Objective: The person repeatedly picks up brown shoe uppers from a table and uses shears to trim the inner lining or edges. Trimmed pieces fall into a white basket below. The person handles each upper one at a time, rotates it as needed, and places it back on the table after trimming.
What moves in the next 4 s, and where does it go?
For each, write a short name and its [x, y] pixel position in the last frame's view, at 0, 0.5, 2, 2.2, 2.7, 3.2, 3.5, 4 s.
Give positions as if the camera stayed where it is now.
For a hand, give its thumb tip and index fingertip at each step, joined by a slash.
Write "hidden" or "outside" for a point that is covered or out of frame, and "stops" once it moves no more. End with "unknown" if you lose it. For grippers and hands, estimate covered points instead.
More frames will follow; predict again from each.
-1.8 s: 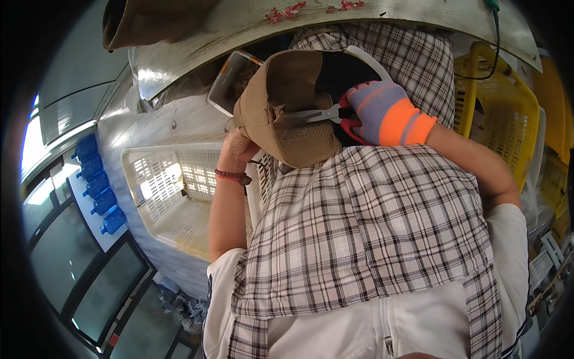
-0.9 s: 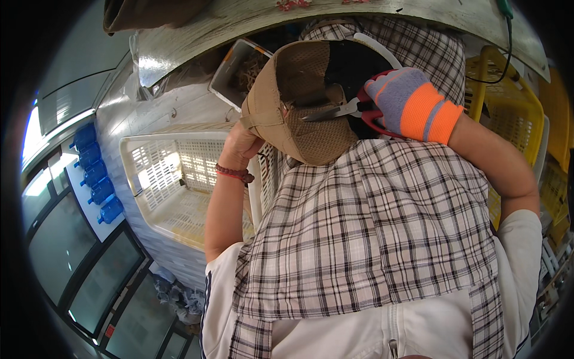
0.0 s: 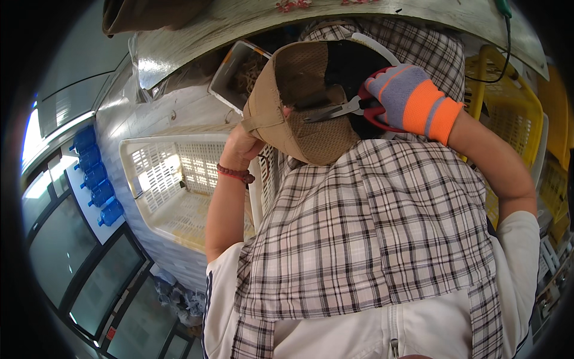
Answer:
red-handled shears: [353, 106] [351, 98] [347, 102] [348, 102] [337, 100] [331, 99] stops
right hand: [377, 106]/[372, 90] [377, 107]/[377, 89] [372, 108]/[369, 91] [372, 107]/[368, 92] [367, 102]/[363, 82] [362, 92]/[358, 79] [359, 89]/[356, 78] [361, 90]/[362, 86]

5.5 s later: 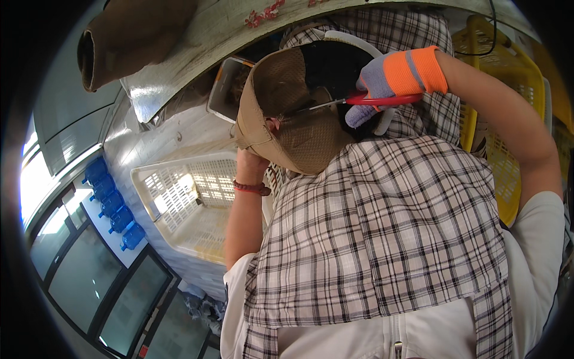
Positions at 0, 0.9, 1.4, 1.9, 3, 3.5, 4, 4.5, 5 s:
brown shoe upper: [300, 106] [299, 106] [296, 106] [294, 103] [287, 101] [382, 71] [407, 67] [417, 58] [424, 45]
red-handled shears: [350, 101] [330, 88] [323, 96] [329, 101] [365, 76] [438, 45] [438, 14] [449, 16] [454, 10]
left hand: [266, 129]/[268, 119] [262, 105]/[259, 106] [259, 105]/[256, 103] [263, 110]/[250, 90] [245, 106]/[238, 88] [325, 83]/[328, 72] [357, 80]/[357, 79] [386, 87]/[381, 79] [392, 70]/[407, 51]
right hand: [359, 107]/[378, 101] [339, 106]/[371, 112] [333, 109]/[368, 106] [329, 113]/[369, 116] [353, 110]/[364, 104] [417, 93]/[383, 59] [432, 85]/[398, 54] [432, 83]/[416, 51] [407, 82]/[404, 57]

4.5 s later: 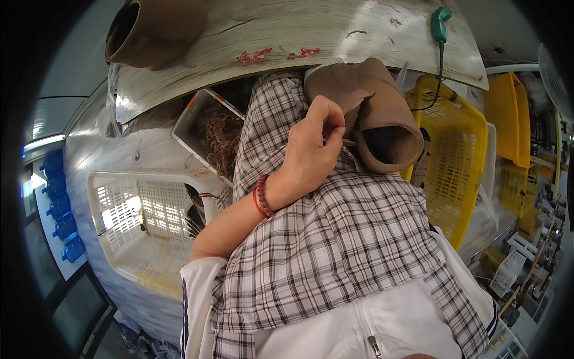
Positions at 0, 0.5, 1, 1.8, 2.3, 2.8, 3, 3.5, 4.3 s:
brown shoe upper: [368, 109] [375, 100] [383, 109] [366, 111] [369, 113] [371, 112] [371, 111] [371, 111] [360, 115]
red-handled shears: [401, 76] [408, 71] [444, 124] [425, 124] [434, 152] [433, 154] [429, 152] [423, 151] [417, 79]
left hand: [339, 130]/[337, 122] [346, 116]/[360, 103] [375, 120]/[386, 106] [379, 130]/[391, 114] [383, 124]/[395, 110] [383, 123]/[393, 108] [385, 124]/[394, 110] [385, 125]/[395, 111] [314, 123]/[325, 72]
right hand: [377, 131]/[368, 106] [356, 131]/[358, 110] [423, 126]/[422, 120] [409, 134]/[419, 125] [433, 166]/[445, 154] [434, 168]/[445, 157] [431, 166]/[442, 157] [426, 165]/[436, 155] [397, 109]/[381, 91]

